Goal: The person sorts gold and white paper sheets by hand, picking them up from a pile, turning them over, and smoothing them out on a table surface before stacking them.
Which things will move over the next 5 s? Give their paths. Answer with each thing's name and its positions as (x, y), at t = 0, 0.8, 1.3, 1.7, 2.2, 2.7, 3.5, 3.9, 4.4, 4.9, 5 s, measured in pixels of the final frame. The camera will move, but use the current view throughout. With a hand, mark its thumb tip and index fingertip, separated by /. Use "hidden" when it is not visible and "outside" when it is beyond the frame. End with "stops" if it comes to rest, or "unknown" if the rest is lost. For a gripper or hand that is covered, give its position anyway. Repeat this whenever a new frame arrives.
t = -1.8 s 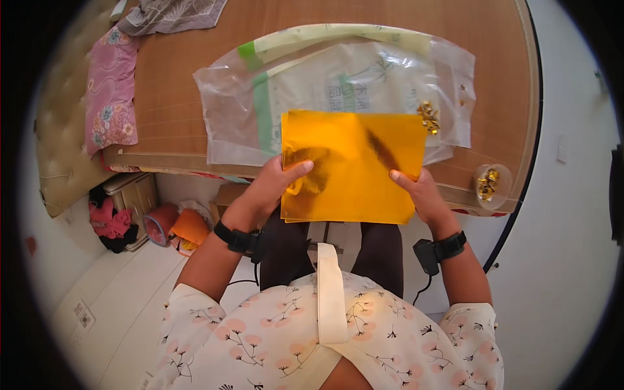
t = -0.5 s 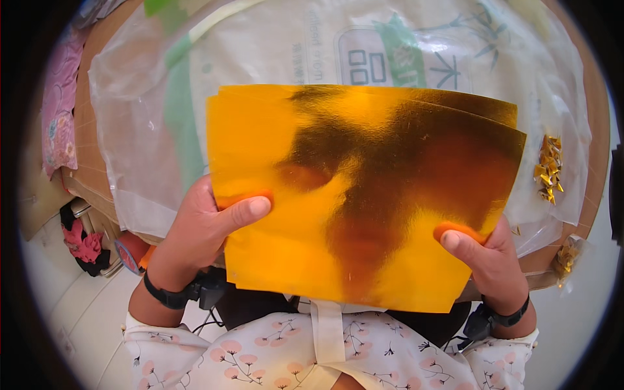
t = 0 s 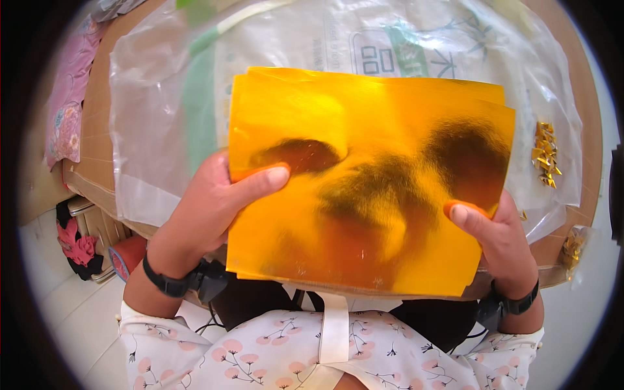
stack of gold foil paper sheets with white backs: (369, 181) (286, 311) (257, 365) (258, 375) (230, 361) (182, 281) (140, 109) (145, 119) (141, 140) (140, 138) (142, 134)
left hand: (286, 171)/(295, 151) (197, 316)/(220, 276) (205, 373)/(213, 346) (217, 379)/(221, 353) (181, 340)/(193, 327) (158, 302)/(171, 285) (138, 312)/(148, 304) (140, 318)/(150, 313) (115, 320)/(125, 318) (112, 249)/(118, 241) (120, 248)/(126, 240)
right hand: (455, 209)/(444, 189) (419, 342)/(410, 294) outside/(336, 355) outside/(323, 373) outside/(311, 372) outside/(205, 340) (169, 133)/(149, 107) (184, 152)/(156, 125) (184, 185)/(157, 150) (186, 192)/(178, 165) (190, 188)/(180, 165)

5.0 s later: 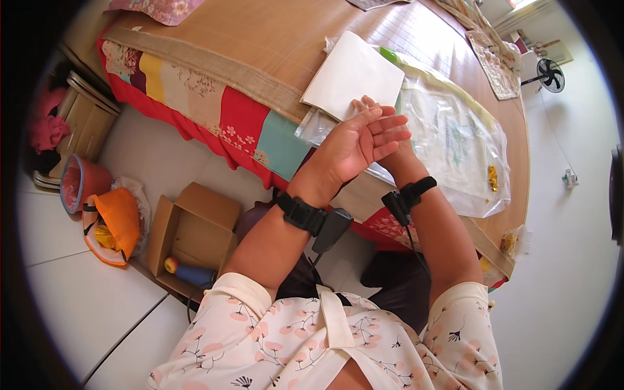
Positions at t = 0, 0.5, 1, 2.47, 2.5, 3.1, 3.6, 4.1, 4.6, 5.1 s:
stack of gold foil paper sheets with white backs: (353, 76) (347, 78) (351, 77) (354, 89) (356, 88) (360, 89) (359, 91) (361, 89) stops
left hand: (375, 109)/(390, 111) (370, 108)/(386, 111) (362, 106)/(380, 107) (330, 101)/(318, 80) (329, 102)/(318, 81) (324, 102)/(317, 82) (326, 102)/(322, 80) (323, 103)/(325, 82) (324, 103)/(330, 82) (325, 101)/(333, 84)
right hand: (358, 124)/(355, 109) (358, 126)/(352, 108) (363, 126)/(360, 115) (389, 128)/(400, 117) (388, 129)/(398, 117) (382, 131)/(393, 115) (395, 137)/(396, 124) (387, 143)/(390, 125) stops

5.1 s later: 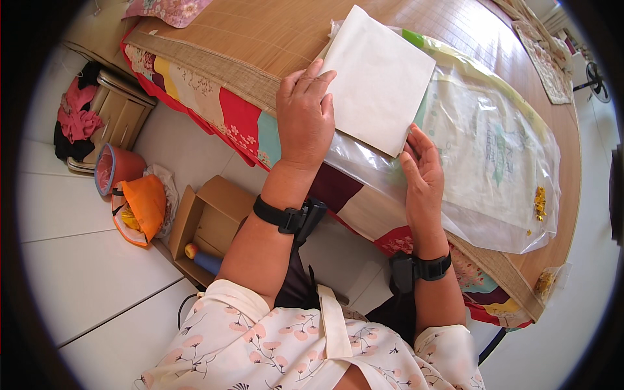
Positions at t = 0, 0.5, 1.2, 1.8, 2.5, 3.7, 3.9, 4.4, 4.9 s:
stack of gold foil paper sheets with white backs: (375, 80) (372, 81) (359, 73) (364, 75) (360, 75) (359, 76) (360, 75) (358, 75) (364, 77)
left hand: (327, 96)/(333, 74) (328, 92)/(326, 67) (320, 66)/(329, 57) (324, 71)/(337, 61) (344, 77)/(350, 69) (355, 83)/(346, 69) (348, 80)/(346, 68) (347, 80)/(340, 59) (331, 86)/(337, 61)
right hand: (405, 152)/(414, 128) (408, 151)/(415, 129) (353, 80)/(366, 72) (344, 70)/(361, 73) (352, 61)/(358, 79) (353, 60)/(352, 77) (356, 61)/(354, 78) (352, 61)/(353, 79) (361, 64)/(359, 76)

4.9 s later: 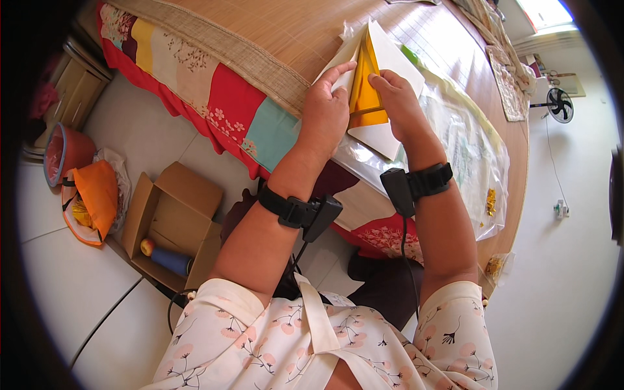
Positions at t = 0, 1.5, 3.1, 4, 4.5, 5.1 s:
left hand: (345, 88)/(353, 65) (346, 96)/(341, 74) (349, 96)/(353, 84) (340, 88)/(345, 75) (365, 92)/(354, 70) (374, 99)/(358, 74)

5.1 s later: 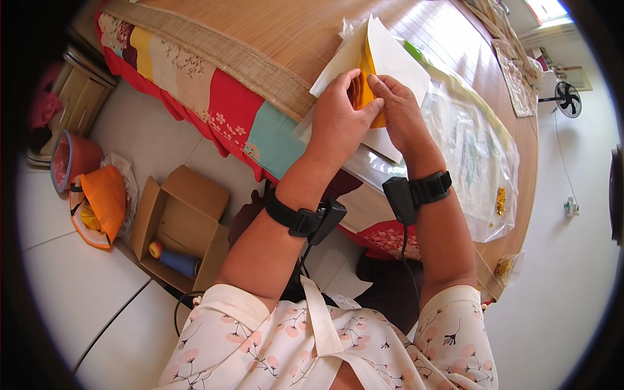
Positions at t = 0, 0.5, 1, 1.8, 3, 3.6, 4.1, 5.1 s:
left hand: (376, 99)/(358, 73) (378, 99)/(357, 72) (369, 96)/(353, 71) (368, 93)/(353, 71) (351, 88)/(359, 75) (380, 96)/(360, 75) (371, 94)/(355, 70) (361, 88)/(355, 66)

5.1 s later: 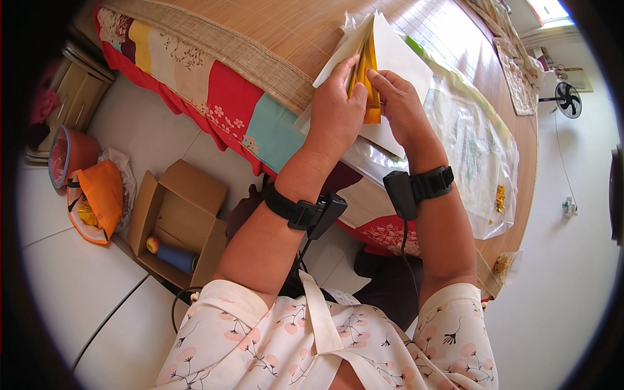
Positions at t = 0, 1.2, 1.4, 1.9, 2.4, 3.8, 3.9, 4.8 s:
left hand: (363, 81)/(356, 59) (374, 85)/(362, 66) (379, 88)/(360, 66) (385, 93)/(362, 67) (384, 93)/(361, 63) (356, 85)/(361, 68) (358, 84)/(360, 69) (352, 94)/(361, 63)
right hand: (372, 69)/(363, 79) (374, 70)/(363, 79) (374, 69)/(363, 79) (374, 68)/(363, 78) (372, 69)/(363, 80) (375, 74)/(369, 62) (374, 73)/(368, 63) (366, 82)/(365, 67)

